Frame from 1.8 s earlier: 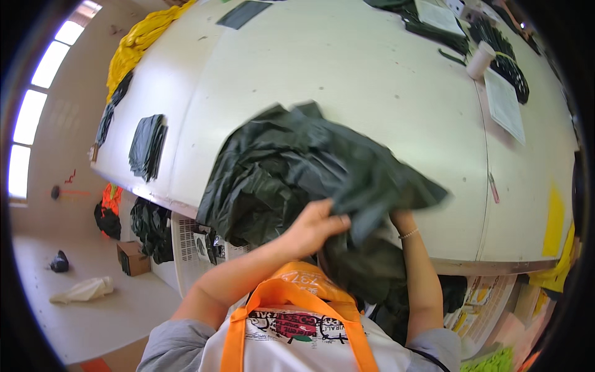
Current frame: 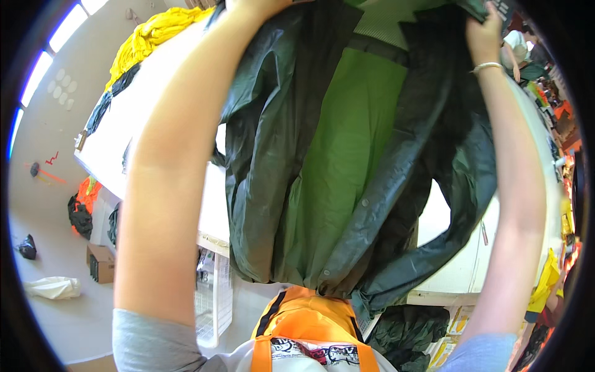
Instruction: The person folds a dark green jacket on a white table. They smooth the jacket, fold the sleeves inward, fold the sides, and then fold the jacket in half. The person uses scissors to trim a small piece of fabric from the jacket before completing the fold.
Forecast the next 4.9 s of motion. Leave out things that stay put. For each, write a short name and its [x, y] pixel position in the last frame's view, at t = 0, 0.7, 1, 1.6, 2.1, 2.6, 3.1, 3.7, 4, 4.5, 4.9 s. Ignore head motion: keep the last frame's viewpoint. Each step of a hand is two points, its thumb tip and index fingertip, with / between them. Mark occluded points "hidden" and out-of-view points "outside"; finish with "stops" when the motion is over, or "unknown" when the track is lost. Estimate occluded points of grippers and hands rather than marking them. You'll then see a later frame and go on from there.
dark green jacket: [349, 149] [332, 190] [323, 196] [328, 192] [334, 199] [336, 196] [344, 194] [351, 200] stops
left hand: [307, 9]/outside [279, 245]/[274, 218] [271, 221]/[265, 212] [238, 207]/[240, 207] [269, 238]/[278, 242] [284, 244]/[294, 247] [294, 238]/[296, 239] [328, 252]/[330, 253] stops
right hand: [453, 16]/[475, 9] [368, 262]/[383, 244] [371, 238]/[380, 224] [284, 221]/[282, 223] [297, 231]/[299, 230] [293, 243]/[296, 245] [372, 261]/[375, 260] [338, 256]/[338, 263] [340, 253]/[338, 263] [327, 268]/[335, 271] [332, 267]/[329, 270]

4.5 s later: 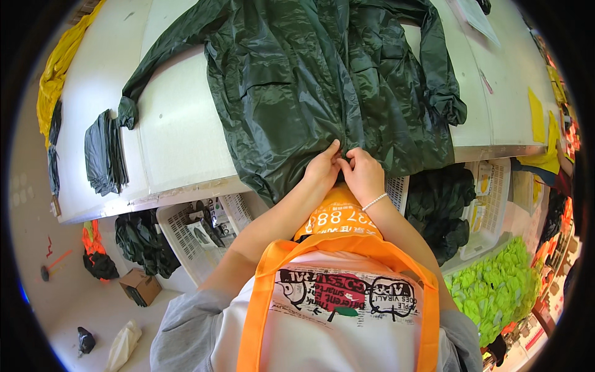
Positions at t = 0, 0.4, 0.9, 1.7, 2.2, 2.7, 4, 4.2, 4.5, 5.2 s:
dark green jacket: [333, 76] [333, 78] [335, 82] [319, 77] [310, 82] [309, 61] [308, 61] [310, 63] [309, 55] [310, 75]
left hand: [335, 140]/[337, 143] [334, 141]/[337, 143] [330, 144]/[335, 146] [331, 194]/[330, 196] [333, 227]/[321, 229] [293, 24]/[284, 27] [306, 48]/[294, 58] [307, 53]/[300, 67] [298, 43]/[301, 59] [250, 133]/[230, 114]
right hand: [342, 160]/[351, 159] [346, 157]/[344, 161] [346, 152]/[345, 154] [330, 118]/[330, 112] outside [312, 11]/[314, 11] [313, 59]/[317, 52] [315, 61]/[316, 59] [302, 58]/[308, 58] [406, 112]/[417, 95]

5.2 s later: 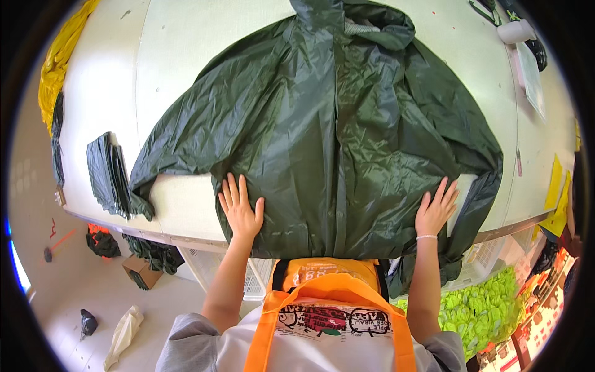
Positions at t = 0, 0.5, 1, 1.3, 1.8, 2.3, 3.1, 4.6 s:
dark green jacket: [335, 139] [345, 120] [352, 112] [356, 113] [350, 122] [345, 126] [348, 127] [357, 145]
left hand: [262, 198]/[241, 176] [306, 126]/[286, 110] [352, 130]/[349, 141] [346, 147]/[343, 137] [285, 181]/[266, 158] [342, 168]/[332, 174] [332, 206]/[323, 211] [347, 243]/[342, 251]
right hand: [428, 193]/[445, 178] [428, 129]/[436, 119] [352, 144]/[356, 140] [358, 145]/[361, 140] [418, 176]/[437, 158] [352, 181]/[354, 178] [354, 177]/[357, 173] [356, 253]/[357, 253]

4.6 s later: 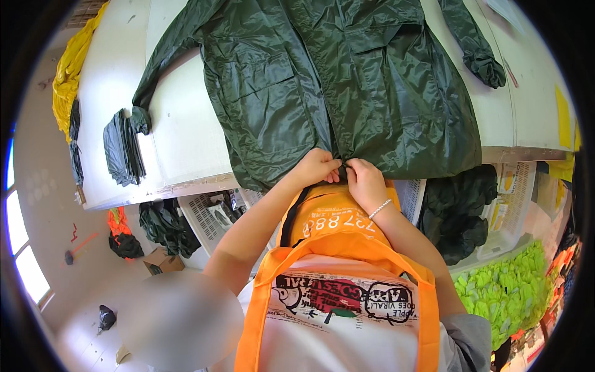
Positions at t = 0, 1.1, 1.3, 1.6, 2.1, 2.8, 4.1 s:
small thread scissors: [510, 73] hidden hidden hidden [237, 105] [270, 126] [230, 123]
left hand: [338, 163]/[334, 174] [355, 163]/[347, 135] [356, 170]/[347, 141] [359, 169]/[349, 136] [211, 135]/[196, 132] [177, 139]/[157, 133] [239, 115]/[239, 113]
right hand: [348, 170]/[350, 170] [518, 81]/[523, 75] [503, 72]/[508, 68] [494, 30]/[493, 27] [253, 98]/[253, 104] [295, 125]/[293, 112] [250, 127]/[255, 120]

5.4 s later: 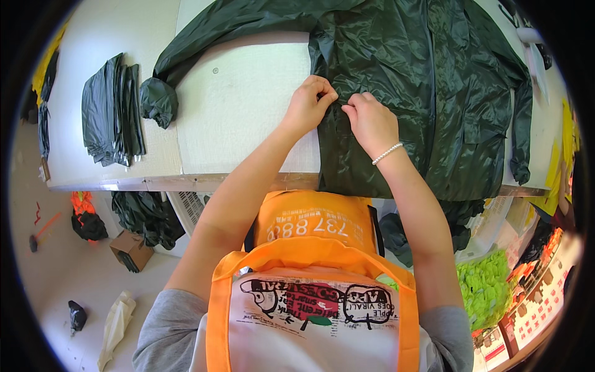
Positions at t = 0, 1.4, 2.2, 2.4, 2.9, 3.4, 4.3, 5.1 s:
dark green jacket: [414, 88] [410, 91] [408, 92] [410, 92] [411, 92] [411, 86] [423, 80] [413, 73]
small thread scissors: [346, 105] [415, 113] [419, 126] [416, 124] [420, 119] [417, 114] [401, 167] [316, 131]
left hand: [333, 96]/[331, 95] [390, 111]/[396, 104] [402, 117]/[399, 113] [404, 116]/[400, 112] [403, 118]/[400, 114] [404, 122]/[402, 119] [168, 106]/[163, 114] [176, 87]/[168, 96]
right hand: [345, 107]/[355, 108] [406, 116]/[414, 120] [420, 131]/[425, 126] [417, 129]/[422, 125] [423, 126]/[429, 121] [422, 120]/[428, 117] [394, 165]/[392, 151] [301, 130]/[300, 117]

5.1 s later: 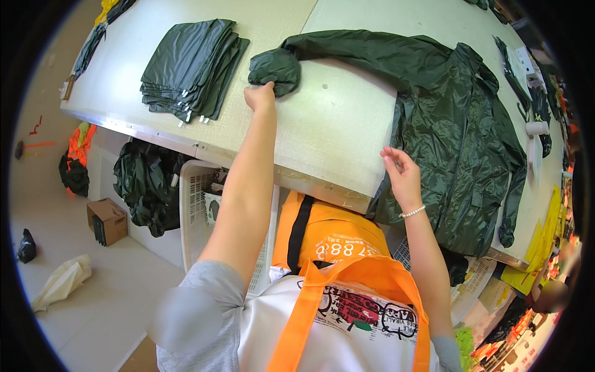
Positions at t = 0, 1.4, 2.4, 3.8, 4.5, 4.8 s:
dark green jacket: [451, 149] [469, 174] [472, 163] stops
small thread scissors: [397, 163] [446, 210] [431, 208] [437, 174] [429, 175] [433, 168]
left hand: [280, 80]/[263, 83] [402, 198]/[417, 196] [412, 190]/[409, 191] [363, 112]/[366, 122] [401, 176]/[405, 152] [405, 172]/[405, 147]
right hand: [388, 158]/[388, 150] [430, 208]/[434, 208] [427, 211]/[430, 209] [424, 177]/[422, 176] [412, 178]/[411, 173] [420, 164]/[420, 165]

